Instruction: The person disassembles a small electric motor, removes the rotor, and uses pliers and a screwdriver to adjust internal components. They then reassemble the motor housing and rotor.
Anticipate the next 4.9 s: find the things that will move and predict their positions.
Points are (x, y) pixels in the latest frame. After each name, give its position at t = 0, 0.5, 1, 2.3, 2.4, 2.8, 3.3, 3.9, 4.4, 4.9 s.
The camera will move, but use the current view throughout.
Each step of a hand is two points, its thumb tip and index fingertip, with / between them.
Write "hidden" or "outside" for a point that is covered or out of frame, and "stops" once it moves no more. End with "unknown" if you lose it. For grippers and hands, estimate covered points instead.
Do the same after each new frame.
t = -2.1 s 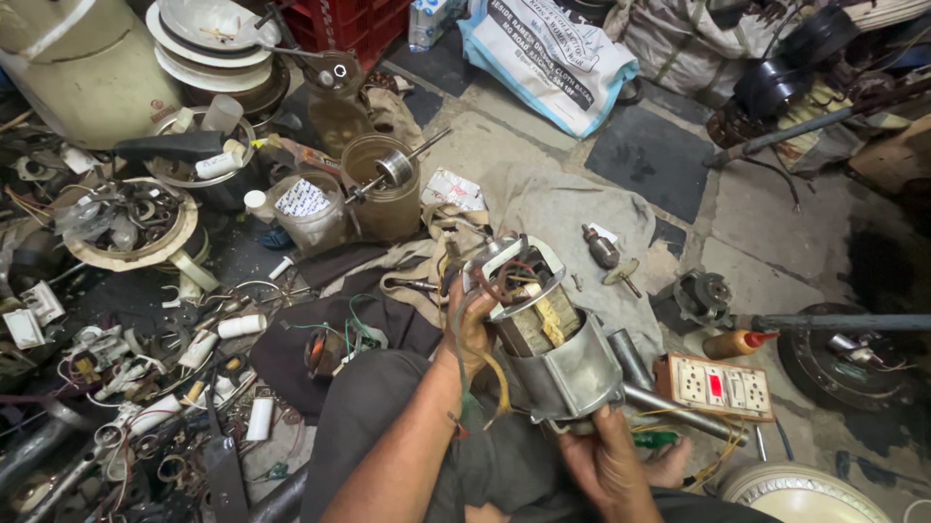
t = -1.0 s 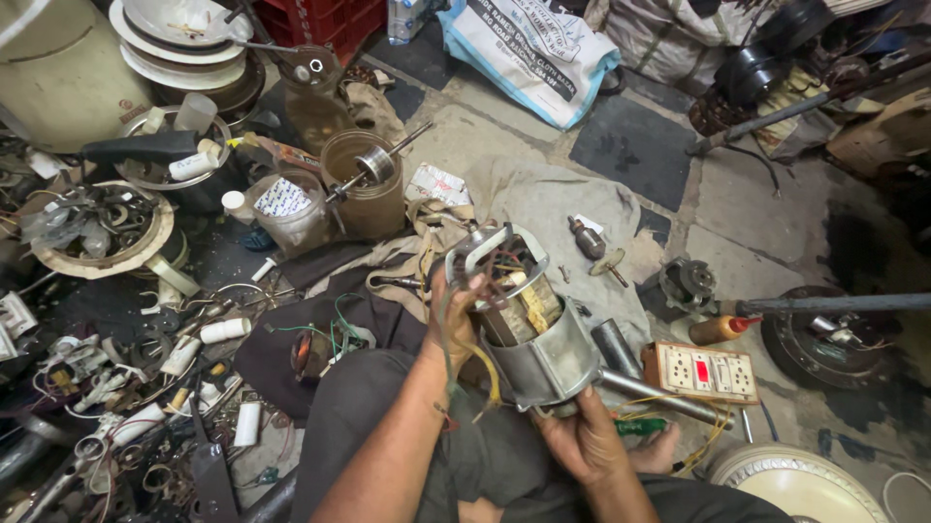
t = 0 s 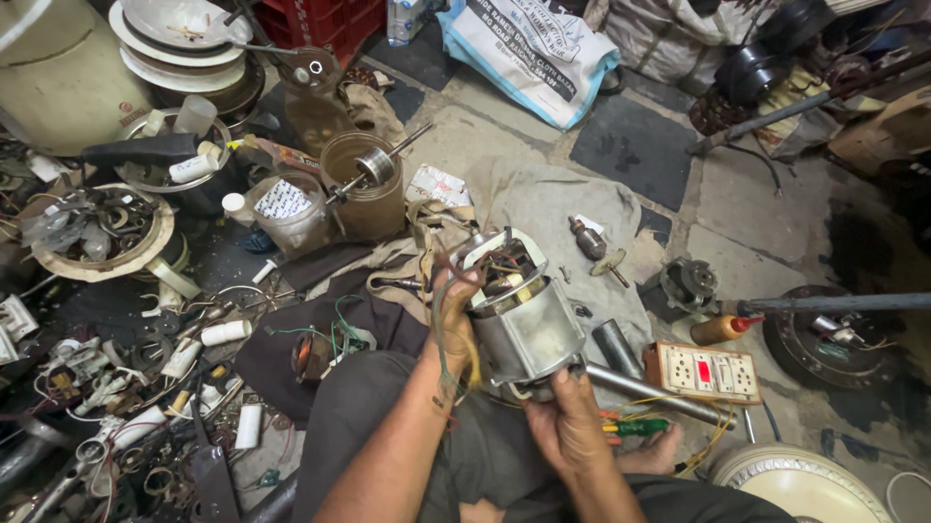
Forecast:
silver electric motor with wires: (522, 317) (521, 324) (511, 332) (531, 316) (529, 316) (520, 321) (516, 330) (526, 331) stops
left hand: (471, 279)/(489, 243) (472, 277)/(500, 258) (457, 273)/(483, 265) (481, 271)/(497, 258) (476, 266)/(499, 257) (463, 269)/(491, 262) (460, 276)/(491, 267) (469, 272)/(503, 272) stops
right hand: (560, 371)/(549, 332) (546, 380)/(567, 326) (510, 397)/(578, 335) (525, 369)/(585, 308) (520, 368)/(587, 308) (516, 377)/(580, 312) (508, 391)/(577, 327) (517, 395)/(587, 328) (522, 387)/(562, 305) (521, 389)/(568, 313)

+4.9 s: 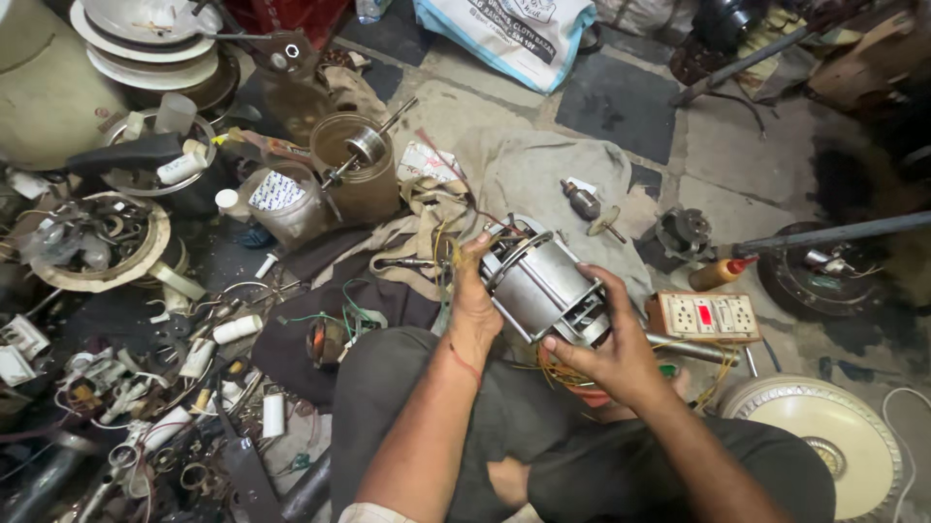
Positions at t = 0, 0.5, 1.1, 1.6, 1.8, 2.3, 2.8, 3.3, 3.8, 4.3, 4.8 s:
silver electric motor with wires: (541, 286) (547, 289) (548, 295) (550, 306) (547, 304) (546, 302) (546, 305) (549, 306) (546, 294) (538, 295) (534, 295)
left hand: (482, 238)/(510, 234) (480, 238)/(506, 231) (486, 241)/(516, 237) (488, 243)/(517, 242) (486, 242)/(517, 240) (481, 243)/(519, 241) (484, 246)/(523, 242) (490, 246)/(518, 241) (491, 247)/(518, 240) (476, 245)/(513, 240) (465, 248)/(499, 240)
right hand: (546, 346)/(584, 268) (552, 351)/(592, 275) (566, 371)/(575, 292) (560, 369)/(570, 290) (556, 371)/(575, 292) (556, 371)/(576, 291) (565, 378)/(573, 299) (560, 376)/(578, 299) (558, 362)/(567, 279) (557, 368)/(550, 285) (546, 385)/(550, 276)

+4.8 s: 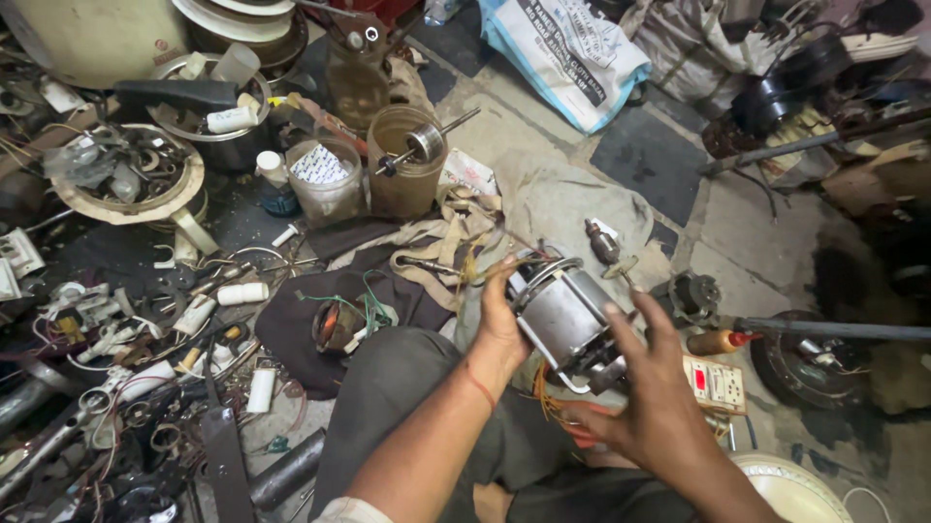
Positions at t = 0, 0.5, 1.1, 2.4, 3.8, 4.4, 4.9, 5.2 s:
silver electric motor with wires: (564, 320) (582, 320) (587, 319) (574, 317) (669, 313) (676, 317) (627, 325) (631, 330)
left hand: (506, 259)/(541, 259) (522, 261)/(552, 264) (523, 261)/(559, 264) (527, 258)/(545, 263) (587, 309)/(594, 256) (583, 289)/(583, 256) (566, 281)/(585, 266) (587, 304)/(579, 266)
right hand: (571, 408)/(607, 304) (582, 381)/(629, 303) (585, 364)/(630, 295) (587, 379)/(621, 296) (718, 366)/(737, 323) (750, 352)/(696, 321) (675, 362)/(627, 341) (680, 367)/(631, 350)

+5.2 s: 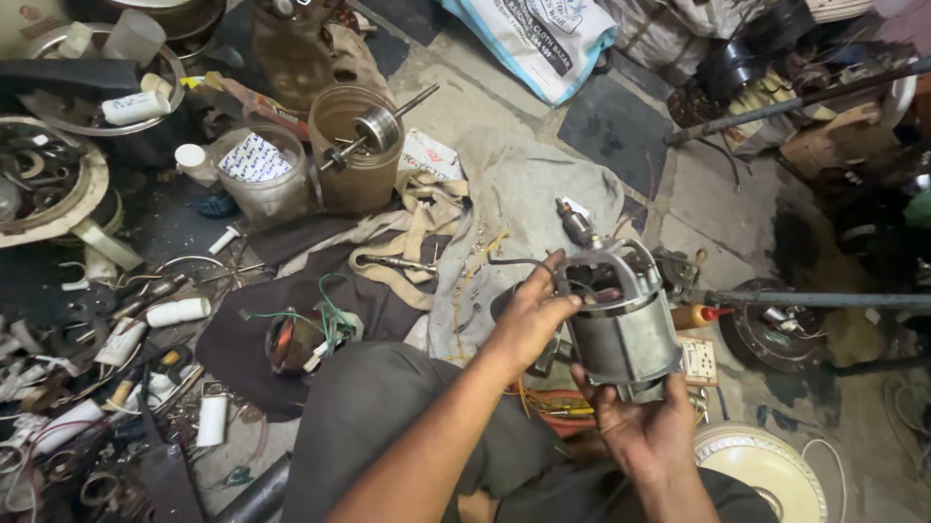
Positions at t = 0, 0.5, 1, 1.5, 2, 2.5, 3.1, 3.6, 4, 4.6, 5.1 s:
silver electric motor with wires: (620, 323) (598, 354) (585, 341) (545, 287) (561, 305) (581, 318) (586, 335) (593, 354) (585, 357) (576, 334) (579, 341)
short metal pipe: hidden hidden hidden (626, 344) (598, 315) (710, 339) (698, 307) (739, 270) (735, 324) outside hidden
left hand: (574, 299)/(563, 255) (569, 298)/(581, 301) (545, 283)/(572, 289) (478, 250)/(522, 236) (509, 251)/(533, 250) (538, 264)/(560, 265) (545, 276)/(568, 274) (566, 289)/(584, 296) (565, 301)/(581, 302) (541, 274)/(557, 279) (540, 281)/(559, 285)
right hand: (671, 358)/(618, 341) (644, 381)/(636, 357) (610, 383)/(634, 339) (672, 361)/(679, 340) (597, 341)/(607, 327) (717, 357)/(692, 303) (701, 329)/(666, 272) (726, 335)/(675, 287) (749, 344)/(708, 295) outside/(585, 508) (578, 401)/(626, 332)

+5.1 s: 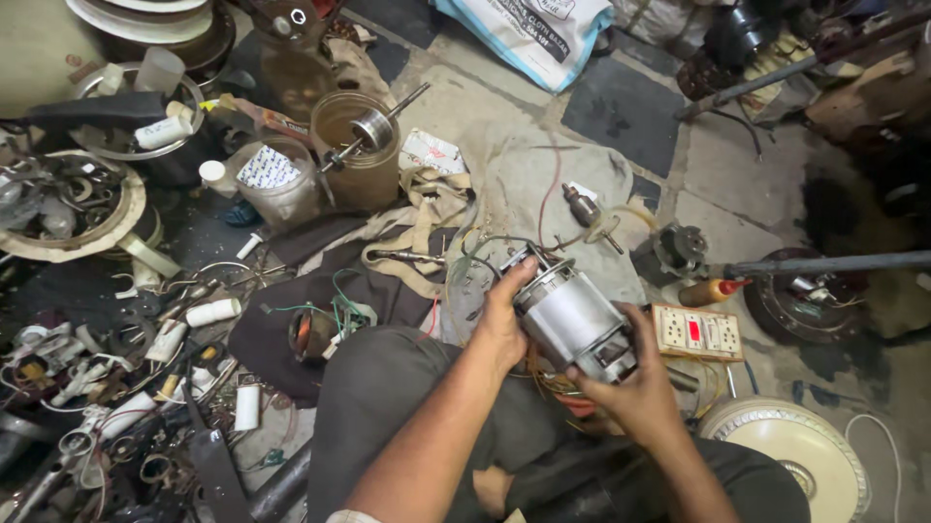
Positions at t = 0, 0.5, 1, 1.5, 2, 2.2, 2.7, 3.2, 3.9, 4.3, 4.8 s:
silver electric motor with wires: (570, 317) (573, 315) (577, 316) (593, 307) (592, 298) (586, 301) (585, 299) (587, 291) (510, 230) (536, 236) (583, 253)
left hand: (527, 262)/(548, 265) (534, 264)/(570, 271) (539, 266)/(580, 275) (578, 301)/(585, 266) (572, 303)/(575, 257) (574, 308)/(573, 259) (565, 301)/(570, 260) (565, 294)/(568, 257) (497, 234)/(471, 203) (570, 261)/(501, 208) (590, 289)/(570, 213)
right hand: (572, 375)/(616, 305) (563, 372)/(616, 295) (570, 378)/(622, 293) (597, 372)/(658, 273) (631, 346)/(649, 307) (648, 339)/(647, 310) (649, 334)/(646, 318) (630, 360)/(663, 303) (624, 281)/(639, 242) (588, 359)/(589, 337) (570, 387)/(572, 363)

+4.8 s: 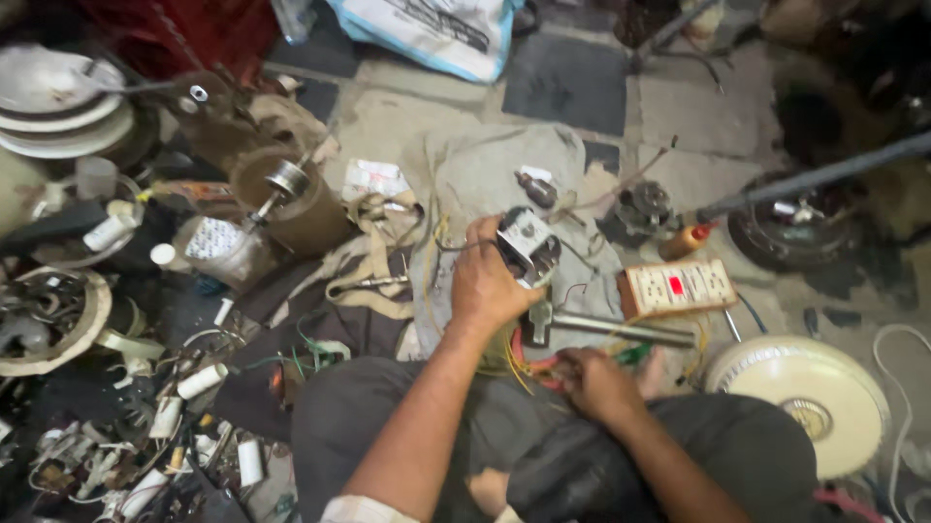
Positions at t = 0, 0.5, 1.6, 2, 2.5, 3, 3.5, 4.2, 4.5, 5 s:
red-handled pliers: (541, 368) (546, 370) (712, 278) (611, 253) (566, 272) (568, 272) (613, 277) (536, 340) stops
green-handled screwdriver: (628, 356) (628, 356) (628, 356) (628, 356) (628, 356) (628, 356) (628, 356) (628, 356) (609, 368) (627, 354)
left hand: (542, 283)/(498, 214) (541, 290)/(490, 226) (550, 281)/(503, 216) (553, 286)/(503, 214) (551, 289)/(502, 216) (554, 288)/(502, 216) (550, 290)/(508, 222) (564, 292)/(506, 218) stops
right hand: (565, 380)/(563, 355) (568, 371)/(564, 360) (715, 303)/(706, 272) (634, 322)/(624, 271) (604, 338)/(592, 276) (603, 342)/(594, 275) (657, 324)/(622, 276) (634, 372)/(645, 367) (631, 364)/(633, 362) (633, 365)/(630, 335)

